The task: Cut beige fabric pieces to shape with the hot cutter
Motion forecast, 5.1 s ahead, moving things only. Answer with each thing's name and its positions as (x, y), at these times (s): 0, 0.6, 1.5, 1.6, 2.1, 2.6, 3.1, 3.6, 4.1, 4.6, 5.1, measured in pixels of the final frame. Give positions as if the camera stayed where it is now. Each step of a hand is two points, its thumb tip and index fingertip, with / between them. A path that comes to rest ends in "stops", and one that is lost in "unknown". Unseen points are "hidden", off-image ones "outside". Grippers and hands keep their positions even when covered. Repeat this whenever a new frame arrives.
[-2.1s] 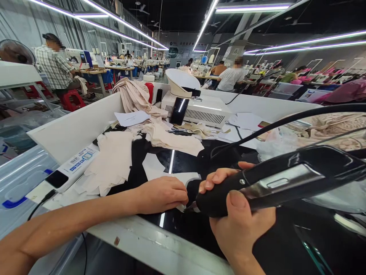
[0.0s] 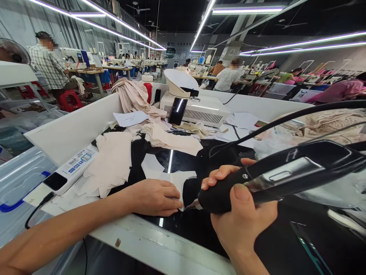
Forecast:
black handheld hot cutter: (277, 176) (269, 175) (266, 176) (268, 177) (270, 177) (288, 174) (293, 167) (275, 164) (274, 162) (274, 162) (277, 162)
pale beige fabric piece: (166, 176) (166, 176) (166, 176) (166, 176) (166, 176) (164, 179) (166, 204) (159, 204) stops
left hand: (179, 208)/(180, 207) (180, 209)/(181, 208) (176, 203)/(183, 202) (176, 203)/(183, 202) (174, 208)/(181, 203) (173, 210)/(181, 207) (180, 226)/(187, 224) (192, 217)/(197, 207) (189, 210)/(193, 200) stops
right hand: (231, 175)/(244, 161) (221, 174)/(236, 162) (220, 176)/(235, 163) (220, 177)/(235, 164) (221, 177)/(236, 163) (234, 171)/(250, 158) (248, 163)/(258, 155) (232, 163)/(246, 162) (232, 162)/(247, 162) (234, 160)/(245, 162) (236, 160)/(248, 162)

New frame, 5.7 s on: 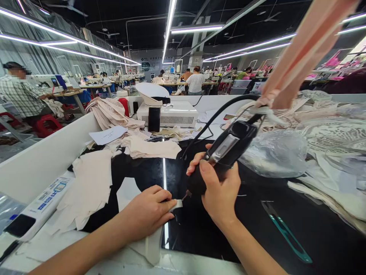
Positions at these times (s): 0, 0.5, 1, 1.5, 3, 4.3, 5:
black handheld hot cutter: (223, 155) (222, 159) (221, 154) (226, 154) (217, 153) (223, 157) (230, 166)
pale beige fabric piece: (144, 215) (144, 215) (146, 214) (151, 214) (153, 214) (152, 213) (152, 209)
left hand: (173, 215)/(177, 204) (173, 214)/(176, 204) (171, 210)/(176, 203) (168, 206)/(169, 209) (168, 206)/(166, 211) (167, 207)/(166, 211) unknown

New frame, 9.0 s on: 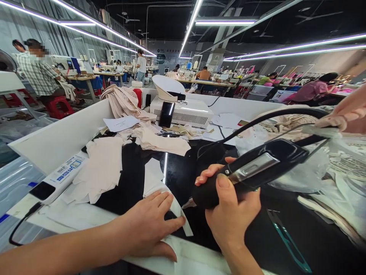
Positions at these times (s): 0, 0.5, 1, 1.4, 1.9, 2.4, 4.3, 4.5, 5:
black handheld hot cutter: (249, 171) (239, 168) (232, 163) (244, 176) (243, 176) (236, 169) (244, 190) (255, 184) (265, 184)
pale beige fabric piece: (157, 194) (157, 193) (157, 192) (160, 199) (159, 200) (159, 199) (150, 191) (158, 195) (159, 199)
left hand: (180, 269)/(183, 218) (178, 263)/(183, 219) (175, 262)/(183, 220) (175, 265)/(179, 223) (174, 267)/(178, 223) (174, 266)/(177, 222) (157, 192)/(159, 193) (161, 194)/(159, 192) (160, 187)/(157, 193)
right hand: (213, 168)/(226, 161) (208, 165)/(220, 160) (202, 162)/(215, 157) (205, 174)/(221, 166) (205, 173)/(220, 165) (203, 167)/(215, 161) (218, 186)/(230, 188) (221, 181)/(232, 181) (228, 179)/(231, 176)

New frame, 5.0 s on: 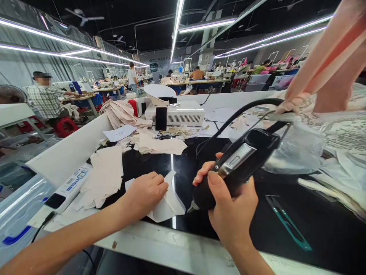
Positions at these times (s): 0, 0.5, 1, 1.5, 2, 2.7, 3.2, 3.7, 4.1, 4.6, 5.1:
black handheld hot cutter: (236, 166) (231, 167) (235, 166) (235, 166) (232, 167) (226, 164) (220, 157) (220, 155) (214, 154) (217, 161) (217, 161)
pale beige fabric piece: (160, 199) (157, 196) (156, 194) (156, 194) (156, 194) (155, 193) (155, 193) (155, 193) (154, 194) (153, 215) (154, 215)
left hand: (160, 187)/(159, 194) (182, 214)/(184, 220) (176, 212)/(183, 212) (174, 212)/(181, 214) (171, 211)/(179, 213) (170, 212)/(178, 213) (171, 213)/(178, 213) (170, 213)/(179, 214) (170, 215)/(179, 215) (175, 230)/(175, 215) (170, 228)/(174, 215)
right hand: (205, 166)/(213, 164) (200, 169)/(213, 163) (199, 170)/(212, 159) (201, 170)/(212, 160) (200, 171)/(212, 161) (194, 168)/(206, 158) (191, 162)/(203, 152) (191, 159)/(203, 151) (186, 157)/(198, 151) (188, 166)/(201, 157) (187, 166)/(201, 157)

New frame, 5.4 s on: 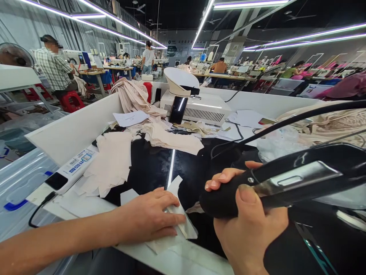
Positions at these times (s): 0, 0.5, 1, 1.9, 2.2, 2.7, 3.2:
black handheld hot cutter: (283, 180) (269, 171) (266, 173) (272, 171) (262, 166) (252, 160) (241, 153)
pale beige fabric piece: (161, 214) (161, 214) (160, 223) stops
left hand: (178, 233)/(183, 220) (180, 234)/(184, 221) (177, 205)/(181, 205) (170, 209)/(177, 206) stops
right hand: (231, 175)/(248, 164) (220, 168)/(236, 160) (216, 170)/(231, 162) (217, 164)/(236, 154) (209, 161)/(227, 153) (203, 153)/(220, 148) (205, 151)/(219, 146)

